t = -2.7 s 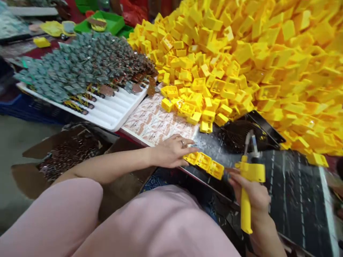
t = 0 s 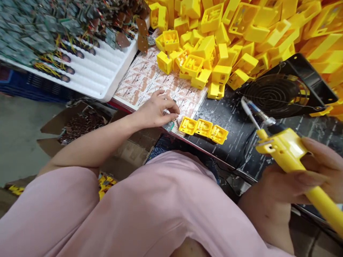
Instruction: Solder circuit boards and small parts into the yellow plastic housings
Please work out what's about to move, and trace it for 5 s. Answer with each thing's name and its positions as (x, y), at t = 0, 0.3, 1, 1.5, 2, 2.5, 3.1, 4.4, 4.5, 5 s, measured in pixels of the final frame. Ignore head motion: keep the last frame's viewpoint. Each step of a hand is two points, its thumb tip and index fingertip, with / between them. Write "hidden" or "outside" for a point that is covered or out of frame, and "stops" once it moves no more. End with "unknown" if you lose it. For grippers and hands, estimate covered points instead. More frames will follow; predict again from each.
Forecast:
yellow soldering gun: (287, 152) (250, 148) (216, 147) (221, 147) (233, 142) (230, 152) (221, 152) hidden hidden (227, 126)
small green circuit board with wires: (169, 126) hidden hidden hidden (173, 126) (171, 131) hidden (171, 135) hidden hidden
left hand: (176, 116)/(176, 117) (180, 120)/(179, 123) (181, 119)/(179, 121) (182, 119)/(179, 122) (167, 117)/(170, 116) (177, 121)/(179, 124) (178, 126)/(175, 127) (181, 122)/(184, 112) (187, 134)/(193, 115) (142, 72)/(153, 50)
right hand: (312, 187)/(318, 147) (267, 152)/(262, 137) (209, 153)/(219, 158) (217, 152)/(226, 159) (227, 146)/(253, 134) (224, 159)/(237, 156) (218, 159)/(225, 164) unknown

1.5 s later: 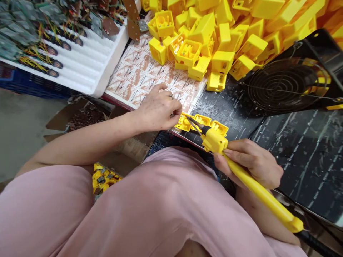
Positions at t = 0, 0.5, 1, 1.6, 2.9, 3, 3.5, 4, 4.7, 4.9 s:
yellow soldering gun: (219, 145) (232, 140) (228, 151) (217, 151) hidden hidden (227, 122) (219, 123) (221, 118) (223, 117)
small green circuit board with wires: hidden (167, 122) (165, 127) hidden (166, 131) hidden hidden hidden hidden hidden
small green circuit board with wires: hidden hidden hidden hidden hidden hidden hidden hidden (179, 52) (186, 64)
small green circuit board with wires: hidden hidden hidden hidden hidden hidden hidden hidden (174, 73) (182, 83)
left hand: (178, 114)/(176, 117) (162, 112)/(165, 111) (172, 116)/(175, 119) (174, 122)/(172, 123) (176, 118)/(180, 106) (183, 130)/(190, 109) (133, 63)/(144, 35) (136, 9)/outside (167, 62)/(182, 53) (171, 83)/(182, 68)
right hand: (214, 150)/(222, 158) (225, 145)/(254, 132) (221, 158)/(235, 156) (214, 159)/(222, 164) unknown

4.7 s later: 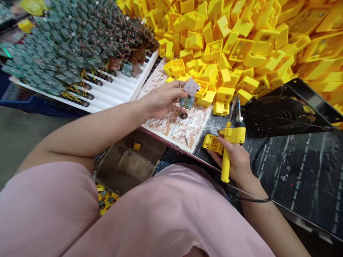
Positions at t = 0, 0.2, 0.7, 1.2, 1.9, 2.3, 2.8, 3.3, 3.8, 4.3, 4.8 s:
yellow soldering gun: (230, 139) (233, 139) (225, 138) (267, 169) (254, 177) (240, 177) (238, 176) (250, 176) (251, 173) (237, 178) hidden
small green circuit board with wires: (191, 88) (196, 96) (166, 133) (176, 138) (192, 145) hidden hidden hidden hidden hidden hidden
small green circuit board with wires: (186, 102) (192, 108) (188, 112) stops
left hand: (183, 95)/(193, 87) (184, 110)/(191, 97) (171, 130)/(171, 126) (184, 131)/(183, 133) (195, 141)/(192, 144) stops
right hand: (212, 148)/(216, 137) (209, 149)/(214, 136) (206, 152)/(210, 141) (255, 184)/(283, 158) (248, 183)/(275, 178) (234, 184)/(245, 190) (234, 184)/(246, 190) (249, 185)/(253, 187) (245, 178)/(275, 170) (234, 186)/(247, 193) unknown

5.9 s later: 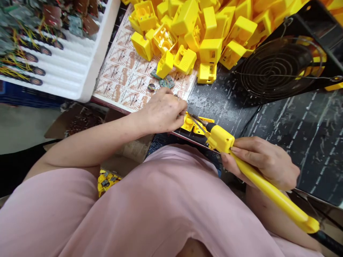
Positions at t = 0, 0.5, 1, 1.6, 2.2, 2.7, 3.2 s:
yellow soldering gun: (224, 143) (233, 144) (232, 129) (230, 114) (242, 117) (243, 124) (255, 161)
yellow plastic housing: (188, 122) (188, 122) (188, 122) (188, 122) (188, 122) (191, 110) (190, 109)
small green circuit board with wires: (167, 82) (167, 82) (167, 82) (167, 88) (169, 55) (122, 52) (122, 52)
left hand: (180, 115)/(178, 116) (179, 115)/(177, 117) (179, 111)/(178, 113) (165, 75)/(164, 80) (209, 23)/(193, 41) (191, 116)/(189, 119) (189, 122)/(185, 125)
right hand: (223, 154)/(226, 156) (226, 150)/(234, 154) unknown

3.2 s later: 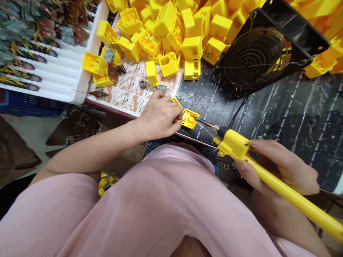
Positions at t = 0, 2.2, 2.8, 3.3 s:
yellow soldering gun: (237, 148) (240, 126) (208, 106) (227, 145)
left hand: (178, 117)/(175, 121) (177, 111)/(177, 112) (178, 111)/(178, 115) (180, 110)/(179, 115)
right hand: (235, 158)/(245, 146) (219, 144)/(225, 127) (189, 131)/(192, 116) (222, 154)/(238, 144)

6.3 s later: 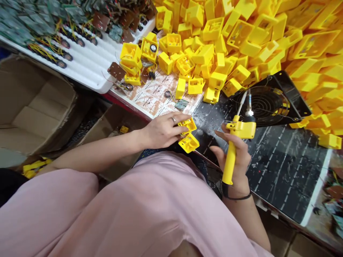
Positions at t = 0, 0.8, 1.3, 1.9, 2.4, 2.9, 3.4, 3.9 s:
yellow soldering gun: (238, 134) (206, 69) (235, 133) (234, 135) (227, 114) (233, 119) (230, 119) (214, 124)
yellow plastic housing: (181, 89) (185, 85) (187, 128) (191, 131) stops
yellow plastic housing: (196, 86) (195, 85) (203, 142) (207, 138) stops
small green circuit board with wires: (181, 105) (181, 105) (181, 105) (181, 105) (188, 114) (198, 125) (199, 126) (188, 129)
left hand: (182, 132)/(188, 131) (181, 90)/(185, 74) (185, 137)/(197, 117) (186, 132)/(195, 117) (179, 105)/(179, 109) (186, 126)/(189, 108) (177, 121)/(179, 115) (186, 119)/(184, 116)
right hand: (206, 147)/(221, 133) (199, 86)/(191, 81) (206, 141)/(218, 131) (203, 144)/(216, 135) (196, 132)/(208, 119) (194, 128)/(210, 122) (196, 128)/(204, 121) (188, 131)/(191, 124)

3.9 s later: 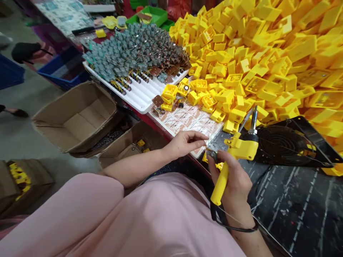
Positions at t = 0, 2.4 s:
yellow soldering gun: (238, 153) (290, 202)
left hand: (213, 145)/(209, 141) (205, 146)/(204, 147)
right hand: (211, 156)/(217, 150) (290, 214)/(290, 192)

